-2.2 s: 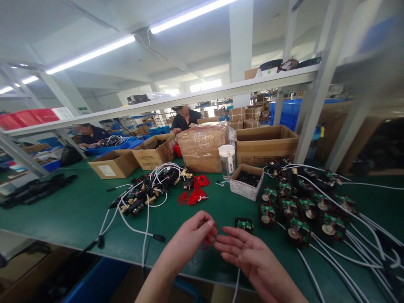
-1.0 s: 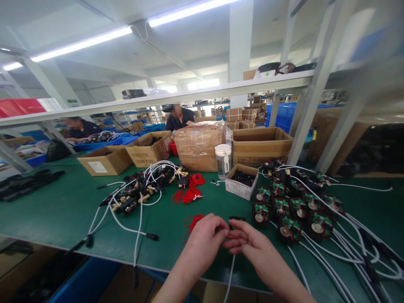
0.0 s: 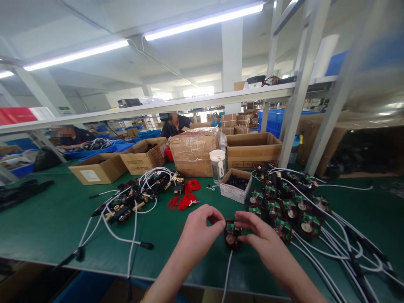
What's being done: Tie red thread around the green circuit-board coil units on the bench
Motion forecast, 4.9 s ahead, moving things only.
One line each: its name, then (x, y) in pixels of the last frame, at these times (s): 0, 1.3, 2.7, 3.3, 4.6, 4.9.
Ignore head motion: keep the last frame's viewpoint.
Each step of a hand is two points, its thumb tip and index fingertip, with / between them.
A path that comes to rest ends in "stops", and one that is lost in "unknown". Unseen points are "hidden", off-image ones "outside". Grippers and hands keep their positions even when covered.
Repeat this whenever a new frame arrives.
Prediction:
thin red thread loop: (230, 223) (229, 217) (233, 251) (233, 238) (230, 224) (231, 223)
left hand: (222, 223)/(224, 226) (213, 205)/(227, 213) (227, 254)/(231, 249) (225, 240)/(230, 242) (222, 224)/(225, 228) (223, 221)/(226, 224)
right hand: (246, 239)/(235, 216) (232, 214)/(230, 217) (243, 258)/(243, 263) (243, 237)/(242, 243) (238, 222)/(237, 227) (239, 219)/(237, 226)

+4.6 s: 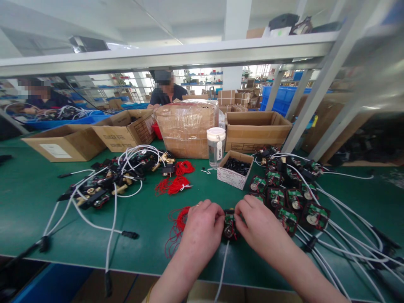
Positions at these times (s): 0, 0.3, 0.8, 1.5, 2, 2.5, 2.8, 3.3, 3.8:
left hand: (219, 215)/(223, 219) (221, 212)/(224, 215) (219, 213)/(224, 215) (222, 211)/(224, 214) (222, 216)/(225, 213) (221, 230)/(223, 219) (222, 232)/(224, 222) (222, 223)/(224, 221) (221, 226)/(224, 221)
right hand: (239, 213)/(237, 219) (240, 210)/(238, 218) (239, 212)/(236, 219) (242, 213)/(240, 214) (241, 217)/(239, 217) (242, 232)/(240, 232) (242, 235)/(239, 233) stops

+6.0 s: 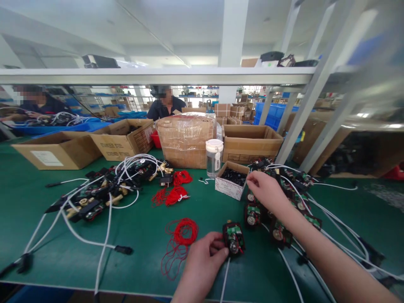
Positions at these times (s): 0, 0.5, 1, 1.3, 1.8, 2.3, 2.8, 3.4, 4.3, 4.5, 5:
small black plastic piece: hidden hidden (244, 187) (262, 241) (258, 256) (255, 256) (253, 259) (245, 246) hidden hidden hidden
left hand: (225, 251)/(228, 241) (226, 251)/(225, 238) (226, 249)/(217, 226) (240, 256)/(237, 234) (252, 260)/(255, 250) (249, 261)/(247, 243) (249, 262)/(247, 251) (231, 254)/(228, 220) (232, 249)/(236, 224) stops
right hand: (249, 183)/(247, 184) (228, 180)/(230, 176) (246, 188)/(242, 185) (265, 233)/(257, 235) (263, 251)/(255, 255) (256, 260)/(246, 253) (257, 265)/(252, 260) (249, 246)/(248, 252) (244, 240)/(246, 247) stops

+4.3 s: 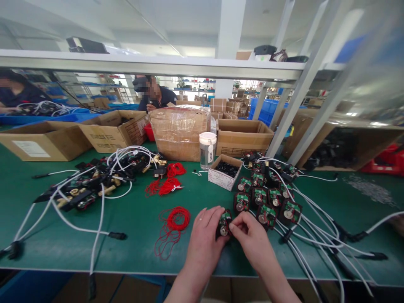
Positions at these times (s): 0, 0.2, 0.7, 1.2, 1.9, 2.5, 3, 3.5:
black coil unit with green circuit board and white cable: (225, 225) (224, 225) (225, 225) (224, 224) (224, 225) (223, 225) (221, 226) (291, 187)
left hand: (220, 232)/(225, 210) (219, 232)/(225, 211) (220, 232)/(226, 211) (218, 231)/(225, 211) (219, 232)/(226, 211) (219, 233)/(224, 210) (217, 230)/(218, 211) (289, 194)/(289, 172)
right hand: (231, 224)/(233, 230) (232, 225)/(233, 231) (233, 225)/(234, 231) (232, 224)/(233, 230) (234, 221)/(232, 231) (231, 223)/(232, 224) (237, 222)/(233, 219) unknown

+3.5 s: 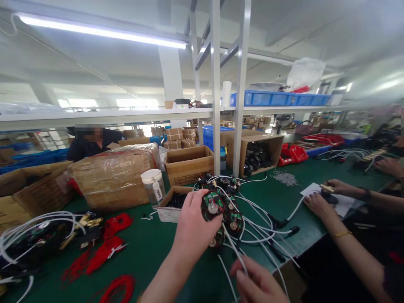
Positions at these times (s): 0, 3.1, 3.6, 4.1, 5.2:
black coil unit with green circuit board and white cable: (92, 236) outside hidden (105, 296) (169, 282)
left hand: (215, 213)/(210, 193) outside unknown

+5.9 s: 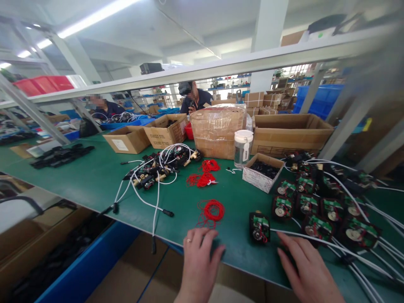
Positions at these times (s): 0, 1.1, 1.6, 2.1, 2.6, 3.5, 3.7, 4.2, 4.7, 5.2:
thin red thread loop: hidden (207, 227) (252, 234) (227, 185) (199, 178) (239, 213) (248, 217) (260, 228) (261, 235) (260, 236)
small tangle of red thread loops: (203, 222) (209, 222) (267, 256) (236, 198) (230, 211) hidden hidden hidden hidden hidden
left hand: (220, 245)/(220, 234) (204, 231)/(203, 238) (248, 218)/(246, 227) (225, 172)/(224, 179) (200, 165)/(199, 171) (241, 202)/(239, 196) (248, 209)/(249, 209) (260, 225)/(258, 221) (250, 214)/(255, 226) (248, 217)/(252, 231)
right hand: (280, 252)/(276, 235) (281, 254)/(270, 239) (271, 236)/(260, 225) (235, 203)/(228, 200) (229, 199)/(222, 198) (257, 240)/(241, 217) (265, 242)/(248, 219) (268, 243)/(258, 227) (284, 260)/(261, 234) (284, 259)/(262, 232)

